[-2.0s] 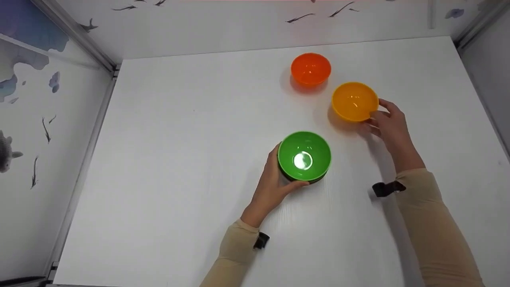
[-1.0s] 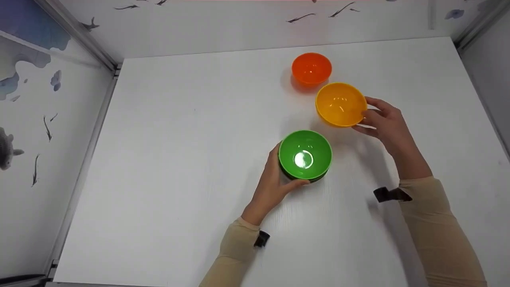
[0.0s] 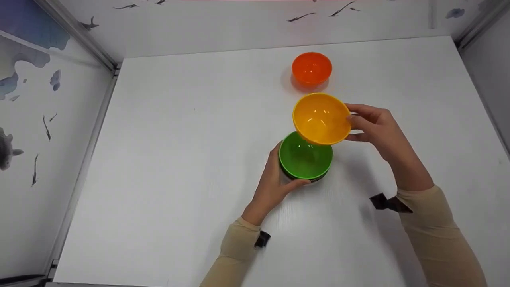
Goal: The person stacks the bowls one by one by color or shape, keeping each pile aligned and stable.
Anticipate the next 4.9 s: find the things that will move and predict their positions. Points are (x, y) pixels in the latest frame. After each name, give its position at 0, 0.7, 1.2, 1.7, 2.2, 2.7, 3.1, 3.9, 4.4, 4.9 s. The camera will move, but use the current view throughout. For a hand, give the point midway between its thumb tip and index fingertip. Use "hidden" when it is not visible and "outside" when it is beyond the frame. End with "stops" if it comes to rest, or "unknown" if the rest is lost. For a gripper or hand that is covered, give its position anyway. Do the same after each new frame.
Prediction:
yellow plastic bowl: (322, 119) (315, 135) (312, 142) (308, 145) (307, 147) (307, 151) stops
left hand: (302, 160) (300, 159) (296, 151) stops
right hand: (344, 112) (335, 123) (333, 129) (328, 136) (326, 150) (325, 155) (325, 156) (324, 156) (339, 119) (336, 93)

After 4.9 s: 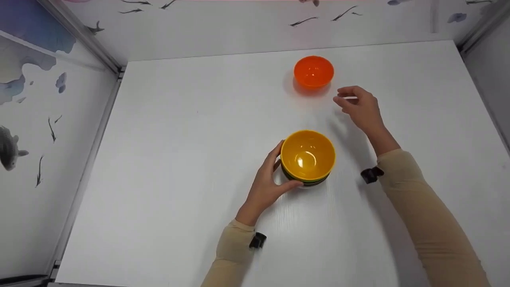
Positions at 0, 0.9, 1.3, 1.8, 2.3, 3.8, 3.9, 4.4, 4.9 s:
orange plastic bowl: (314, 73) (314, 73) (314, 73) (312, 71) (311, 79) (316, 103) (316, 106) (316, 118) (313, 132)
left hand: (298, 161) (297, 161) (297, 162) (297, 161) (297, 161) (297, 161) (297, 161) (295, 160) (298, 147)
right hand: (338, 96) (329, 87) (329, 85) (327, 83) (327, 87) (338, 102) (338, 103) (338, 114) (335, 125)

